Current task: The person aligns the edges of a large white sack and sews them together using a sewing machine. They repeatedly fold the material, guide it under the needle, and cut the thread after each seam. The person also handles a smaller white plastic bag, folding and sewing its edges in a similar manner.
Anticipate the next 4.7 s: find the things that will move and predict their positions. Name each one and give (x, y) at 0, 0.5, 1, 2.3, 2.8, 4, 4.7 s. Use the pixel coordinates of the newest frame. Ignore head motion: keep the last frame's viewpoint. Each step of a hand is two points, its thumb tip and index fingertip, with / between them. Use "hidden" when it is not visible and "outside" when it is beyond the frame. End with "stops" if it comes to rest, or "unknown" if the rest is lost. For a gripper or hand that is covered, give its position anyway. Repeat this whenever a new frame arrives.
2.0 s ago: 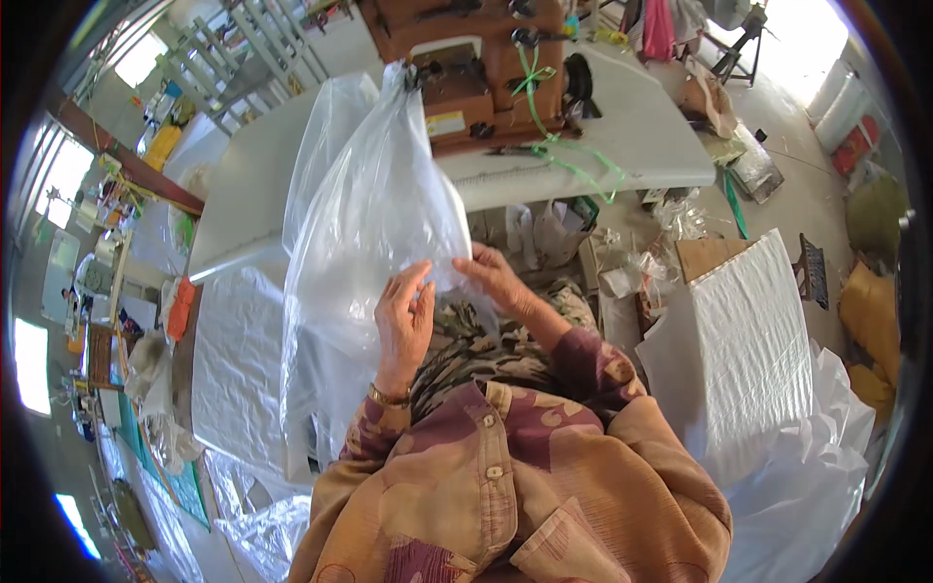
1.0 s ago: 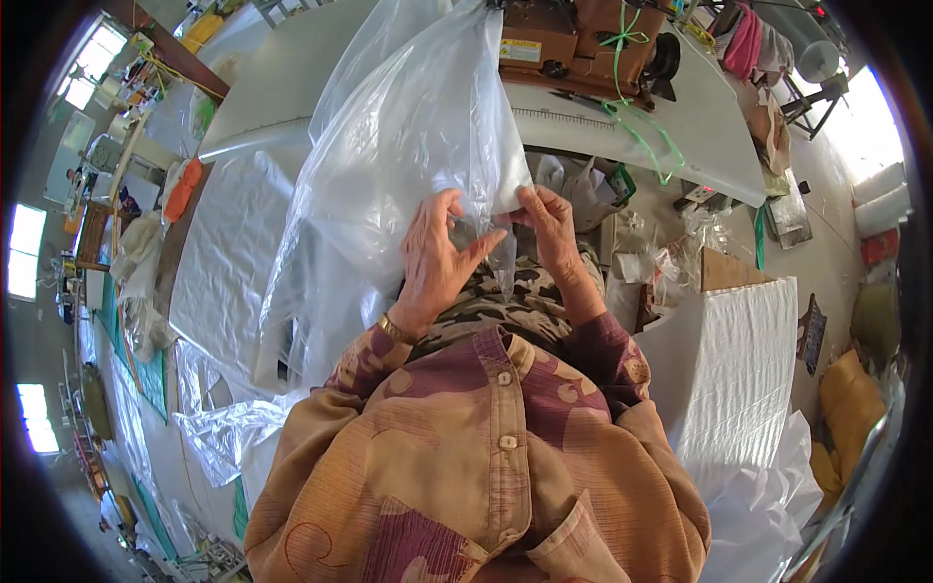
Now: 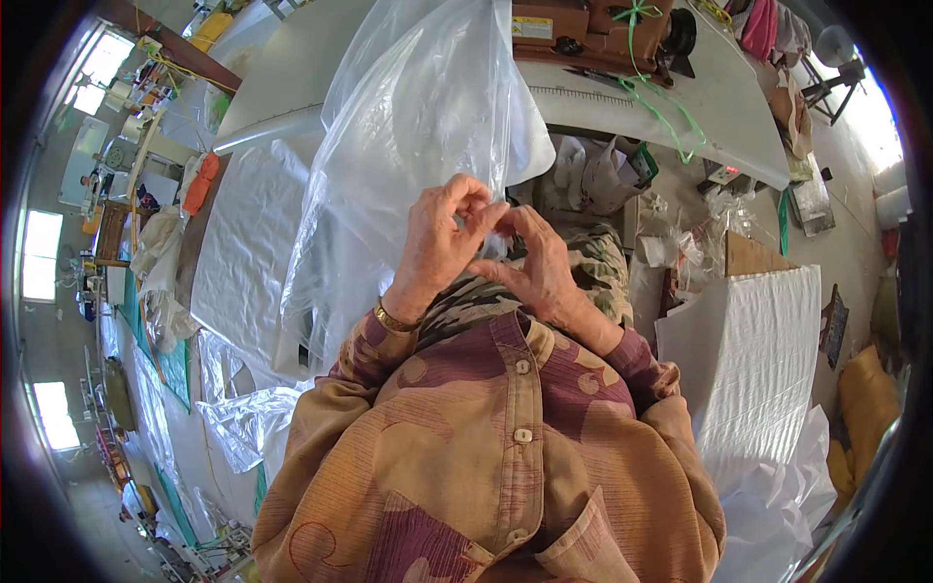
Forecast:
large translucent white plastic sack: (399, 149) (410, 136) (417, 130) (424, 117) (418, 125) (413, 143) (412, 146)
left hand: (497, 201)/(489, 201) (488, 224)/(493, 202) (487, 209)/(477, 202) (499, 204)/(493, 201) (498, 191)/(497, 188) (515, 201)/(523, 185) (528, 261)/(515, 234)
right hand: (474, 267)/(496, 223) (495, 242)/(498, 232) (507, 231)/(510, 211) (495, 116)/(481, 123) (522, 154)/(515, 171) (529, 177)/(511, 191) (527, 166)/(507, 199)

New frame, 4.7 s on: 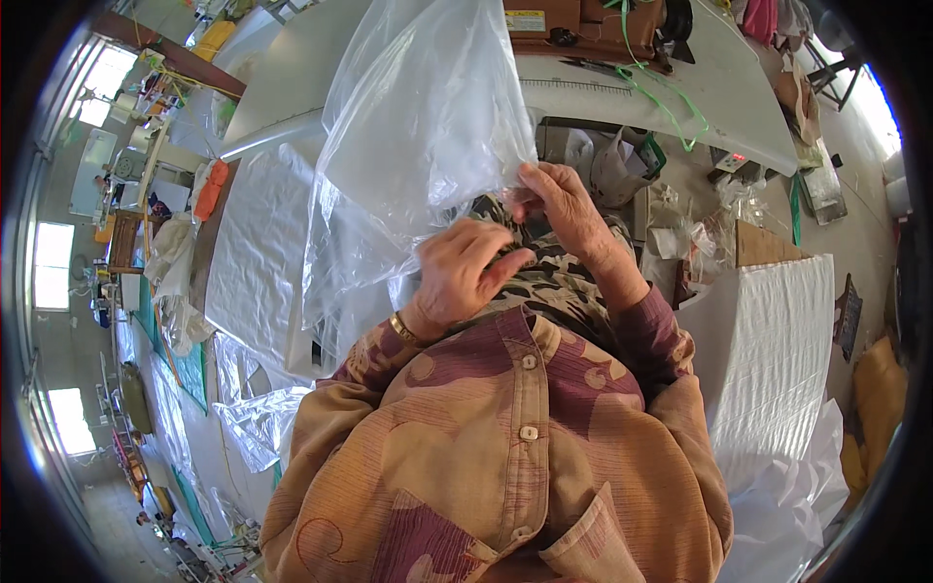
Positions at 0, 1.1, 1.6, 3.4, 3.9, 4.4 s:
large translucent white plastic sack: (408, 146) (392, 155) (394, 161) (407, 80) (382, 75) (379, 74)
left hand: (529, 255)/(514, 229) (514, 162)/(515, 161) (507, 174)/(514, 177) (485, 130)/(490, 130) (484, 51)/(492, 50) (488, 47)/(493, 49)
right hand: (524, 160)/(506, 194) (519, 179)/(525, 196) (518, 193)/(536, 194) (488, 42)/(503, 58) (494, 27)/(501, 46) (513, 36)/(500, 13)

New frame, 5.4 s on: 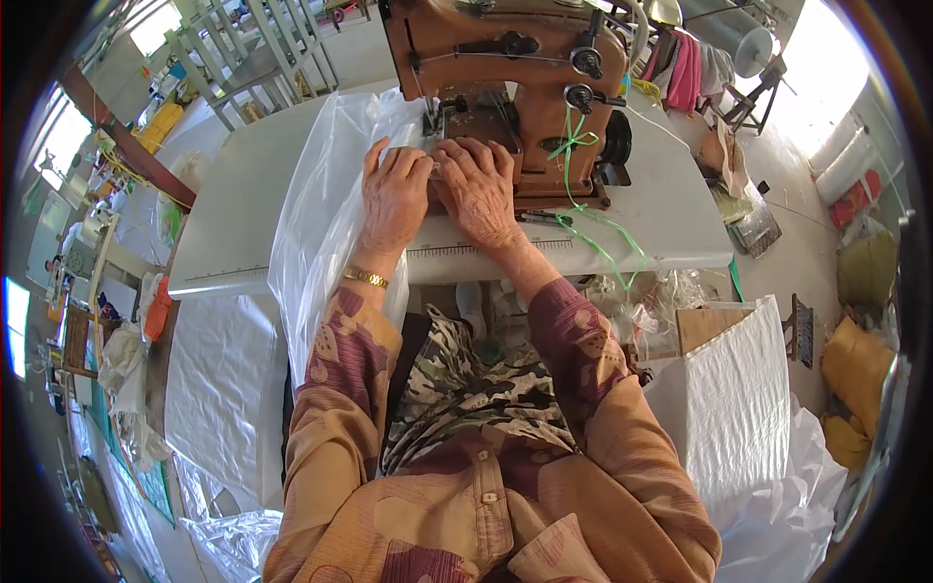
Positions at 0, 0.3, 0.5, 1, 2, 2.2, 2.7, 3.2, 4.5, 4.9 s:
large translucent white plastic sack: (321, 216) (324, 214) (325, 208) (320, 229) (332, 248) (325, 233) (321, 218) (319, 212) (315, 239) (316, 228)
left hand: (424, 165)/(428, 162) (425, 164)/(428, 160) (426, 165)/(430, 163) (430, 169)/(433, 163) (431, 162)/(414, 129) (396, 100)/(397, 89) (429, 97)/(427, 95) (421, 104)/(422, 102) (431, 143)/(420, 119) (423, 188)/(429, 145)
right hand: (441, 183)/(436, 152) (440, 183)/(437, 151) (441, 185)/(438, 151) (444, 182)/(443, 151) (457, 179)/(459, 147) (458, 178)/(459, 148) (454, 185)/(453, 154) (459, 185)/(457, 154) (455, 181)/(451, 149) (456, 184)/(448, 154)

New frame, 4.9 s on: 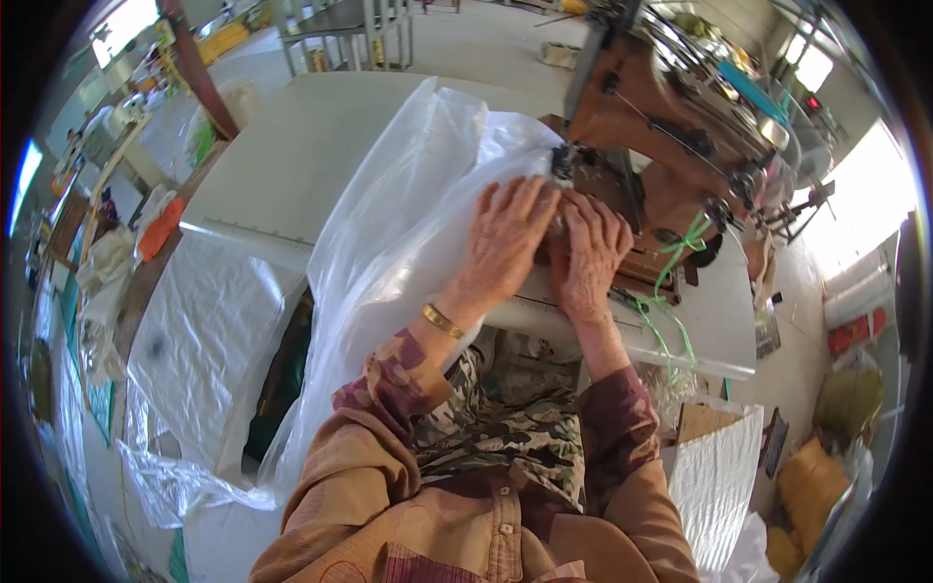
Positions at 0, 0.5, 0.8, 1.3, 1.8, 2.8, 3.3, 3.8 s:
large translucent white plastic sack: (394, 226) (409, 208) (405, 208) (405, 205) (416, 192) (391, 191) (373, 226) (358, 240)
left hand: (528, 229)/(554, 189) (530, 217)/(555, 190) (533, 211)/(549, 198) (515, 186)/(534, 176) (513, 169)/(529, 161) (444, 149)/(447, 147) (418, 158)/(413, 159) (372, 164)/(369, 166)
right hand: (559, 237)/(566, 205) (554, 236)/(561, 204) (552, 238)/(559, 208) (545, 241)/(552, 210) (541, 242)/(547, 213) (541, 242)/(547, 215) stops

